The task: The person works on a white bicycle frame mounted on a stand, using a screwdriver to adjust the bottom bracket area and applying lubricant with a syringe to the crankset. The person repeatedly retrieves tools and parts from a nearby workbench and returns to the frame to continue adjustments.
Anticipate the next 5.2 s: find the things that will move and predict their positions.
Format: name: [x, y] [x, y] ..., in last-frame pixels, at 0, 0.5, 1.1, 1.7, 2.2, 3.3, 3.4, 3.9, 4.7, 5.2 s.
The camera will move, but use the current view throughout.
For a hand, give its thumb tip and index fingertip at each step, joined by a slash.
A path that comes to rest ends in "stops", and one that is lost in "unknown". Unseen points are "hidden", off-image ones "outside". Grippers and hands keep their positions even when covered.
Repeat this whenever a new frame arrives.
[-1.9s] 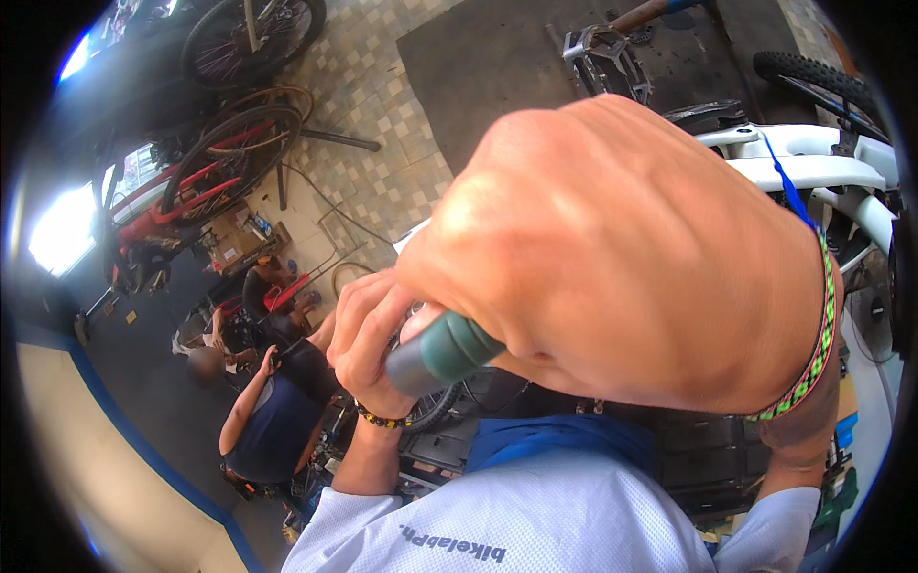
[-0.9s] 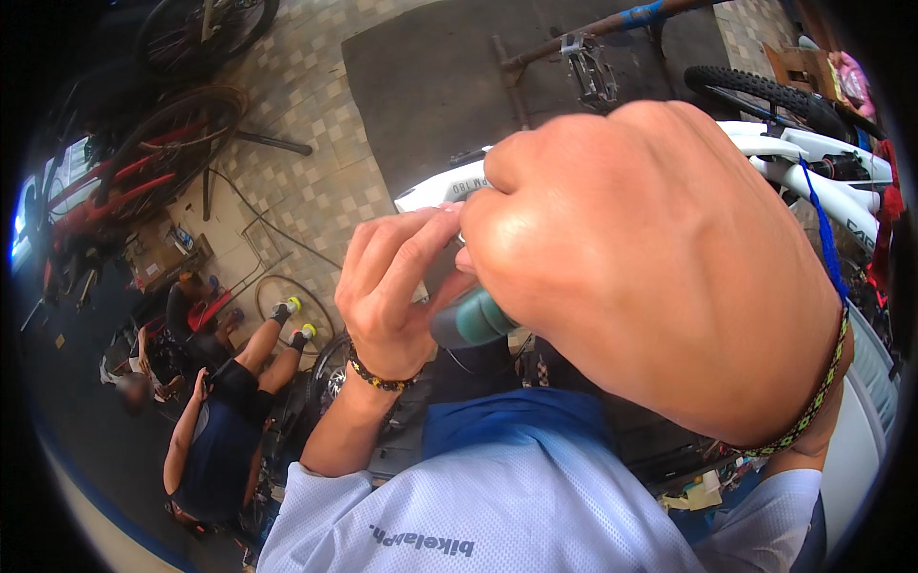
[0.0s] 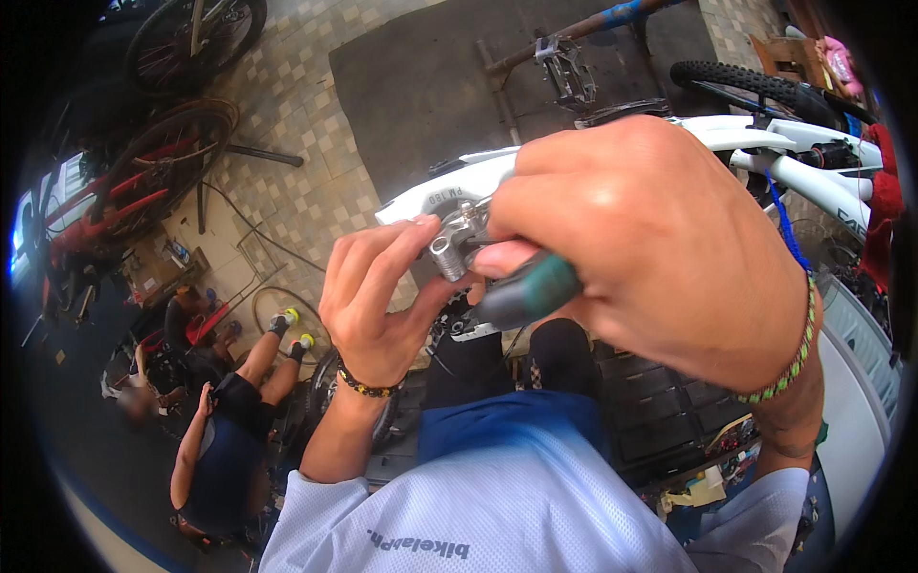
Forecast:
green and black T-handle hex key: [528, 292] [580, 274] [493, 278] [473, 265] [509, 276] [557, 287] [534, 271] [498, 208] [504, 246] [418, 212]
left hand: [451, 278]/[428, 226] [444, 292]/[402, 235] [423, 296]/[389, 261] [419, 297]/[385, 265] [439, 284]/[407, 240] [456, 299]/[425, 243] [446, 297]/[421, 245] [446, 290]/[419, 237] [456, 262]/[433, 214] [455, 266]/[430, 228]
right hand: [513, 269]/[536, 233] [527, 248]/[537, 218] [539, 259]/[545, 222] [542, 267]/[547, 236] [554, 259]/[559, 227] [569, 253]/[552, 228] [557, 249]/[544, 215] [552, 238]/[533, 193] [511, 219]/[488, 202] [486, 187]/[464, 173]

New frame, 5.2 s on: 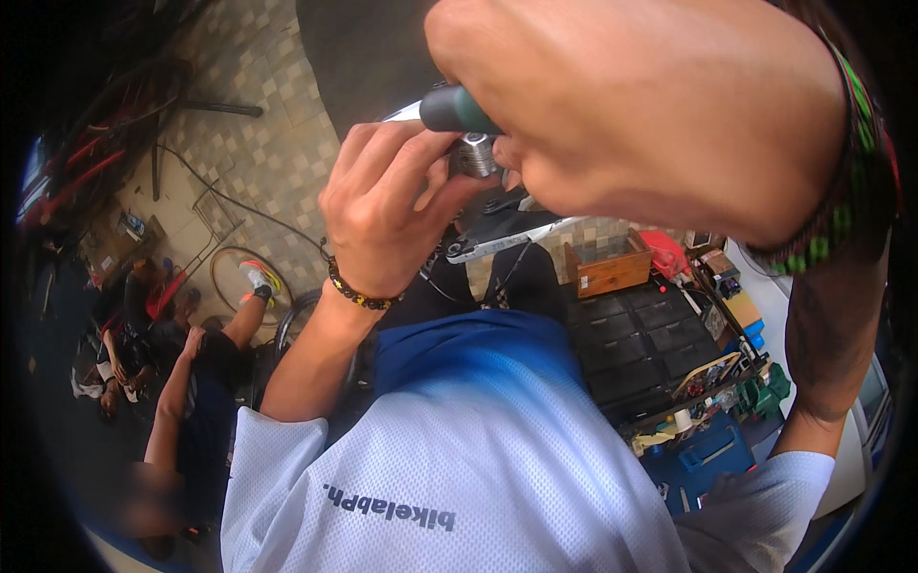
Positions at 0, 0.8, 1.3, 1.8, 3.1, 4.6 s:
green and black T-handle hex key: [459, 110] [517, 274] [486, 273] [582, 337] hidden hidden
left hand: [467, 181]/[454, 135] [462, 171]/[465, 115] [448, 167]/[450, 117] [560, 406]/[577, 292] [545, 422]/[557, 405] [595, 433]/[604, 424]
right hand: [532, 94]/[517, 76] [564, 236]/[570, 231] [557, 233]/[560, 234] [514, 340]/[593, 309] [599, 426]/[603, 431] [606, 403]/[607, 396]

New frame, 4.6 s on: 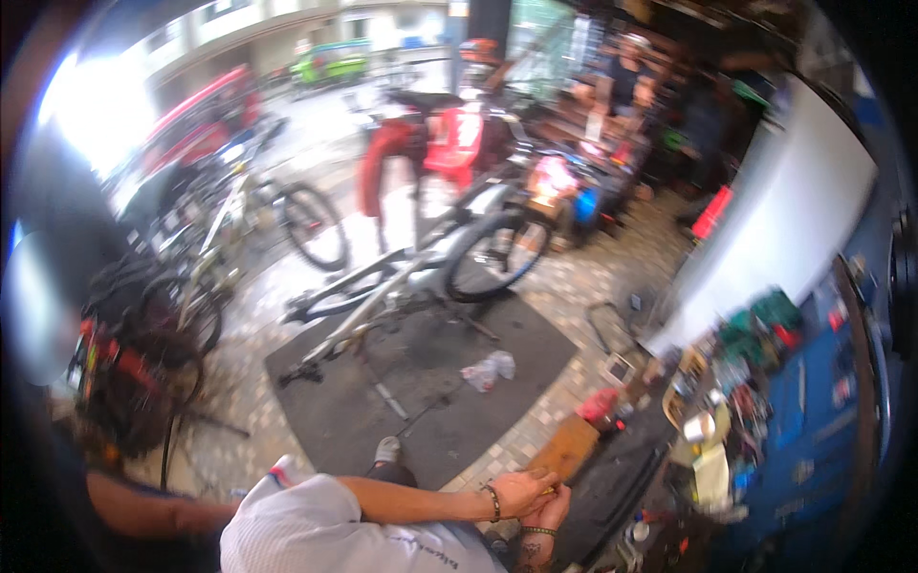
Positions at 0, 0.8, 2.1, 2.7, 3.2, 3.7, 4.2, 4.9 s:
left hand: [551, 497]/[553, 483] [313, 335]/[312, 333] [294, 338]/[301, 338] [292, 333]/[299, 332] stops
right hand: [558, 480]/[548, 474] [413, 340]/[410, 342] [363, 268]/[360, 272] [336, 283]/[336, 289] [296, 292]/[296, 295] [314, 312]/[308, 313] stops

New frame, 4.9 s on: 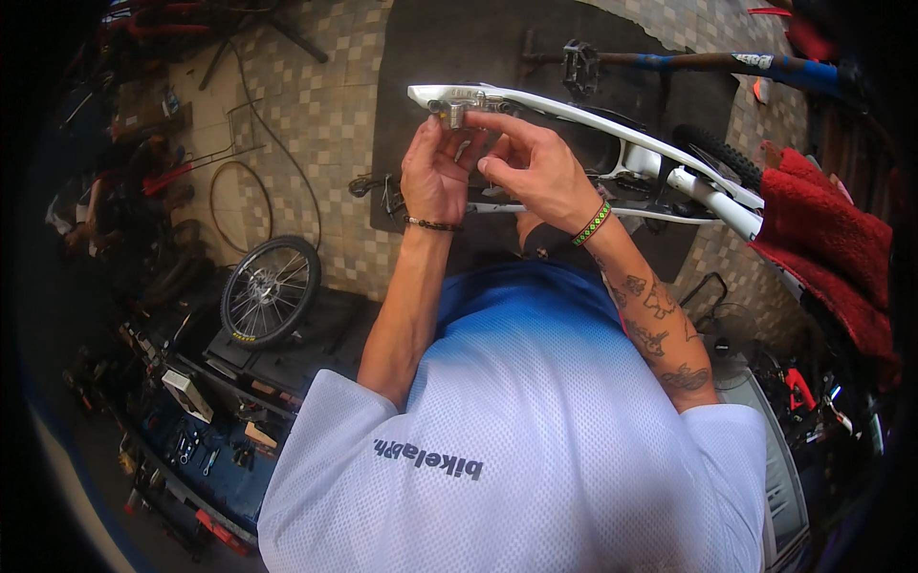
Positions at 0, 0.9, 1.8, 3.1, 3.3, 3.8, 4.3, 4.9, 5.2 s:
left hand: [427, 121]/[445, 112] [423, 121]/[443, 113] [422, 123]/[440, 115] [420, 134]/[435, 128] [407, 114]/[411, 104] [452, 53]/[460, 51] [461, 19]/[465, 18] [520, 123]/[514, 95] [512, 215]/[515, 178]
right hand: [483, 164]/[468, 117] [496, 139]/[488, 106] [463, 86]/[469, 82] [471, 115]/[472, 107] [517, 151]/[516, 126] [534, 340]/[541, 331] [484, 481]/[487, 483] [475, 474]/[475, 473] [496, 494]/[496, 493]

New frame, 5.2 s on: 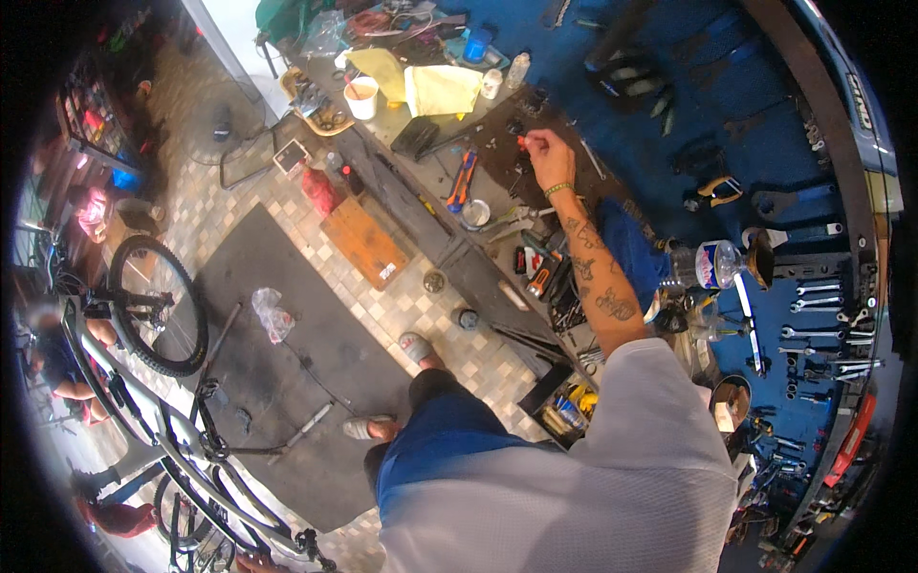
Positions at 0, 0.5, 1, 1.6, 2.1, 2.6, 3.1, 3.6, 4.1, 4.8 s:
slim green T-handle hex key: hidden [608, 27] [659, 121] outside outside [246, 570] [246, 568] [229, 538] [536, 260] hidden
left hand: [242, 559]/[240, 560] [255, 543]/[252, 543] [294, 483]/[290, 477] [252, 572]/[246, 565] [254, 565]/[254, 559] [249, 565]/[245, 554] [254, 561]/[252, 556] [267, 566]/[266, 558] [336, 460]/[339, 455] [355, 481]/[356, 482]
right hand: [530, 138]/[534, 135] [601, 20]/[609, 11] [645, 141]/[649, 130] [243, 558]/[218, 540] [269, 556]/[253, 548] [264, 555]/[253, 546] [261, 547]/[250, 538] [248, 559]/[231, 527] [512, 261]/[523, 244] [583, 156]/[582, 160]

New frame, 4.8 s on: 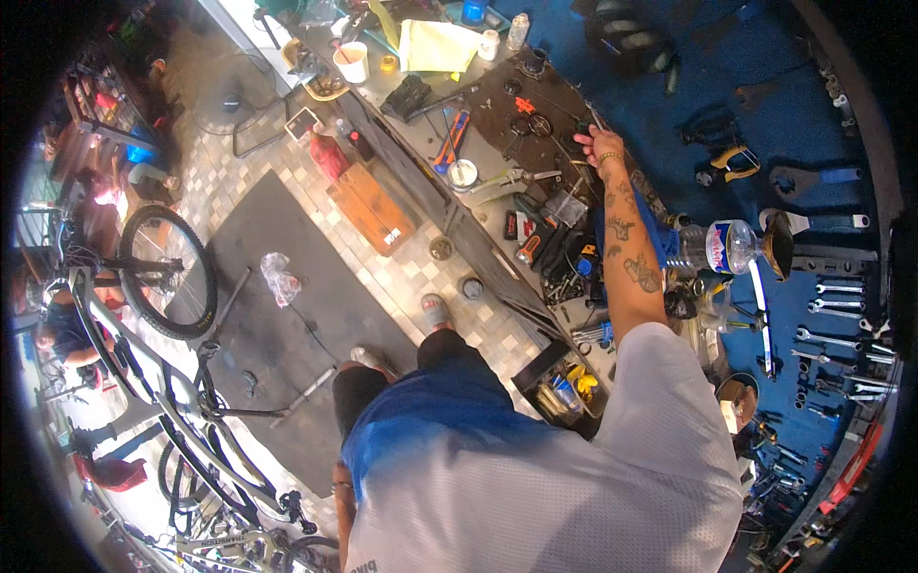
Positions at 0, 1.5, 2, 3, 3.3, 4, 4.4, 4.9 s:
left hand: [341, 442]/[343, 443] [354, 445]/[349, 442] [356, 452]/[359, 450] [276, 477]/[272, 469] [353, 452]/[348, 442] [313, 378]/[321, 372] [328, 371]/[336, 368] [317, 380]/[319, 379]
right hand: [589, 118]/[589, 123] [586, 111]/[580, 96] [552, 158]/[556, 138] [481, 414]/[486, 406] [460, 419]/[459, 414] [460, 326]/[456, 322] [548, 295]/[551, 282] [646, 359]/[651, 353]

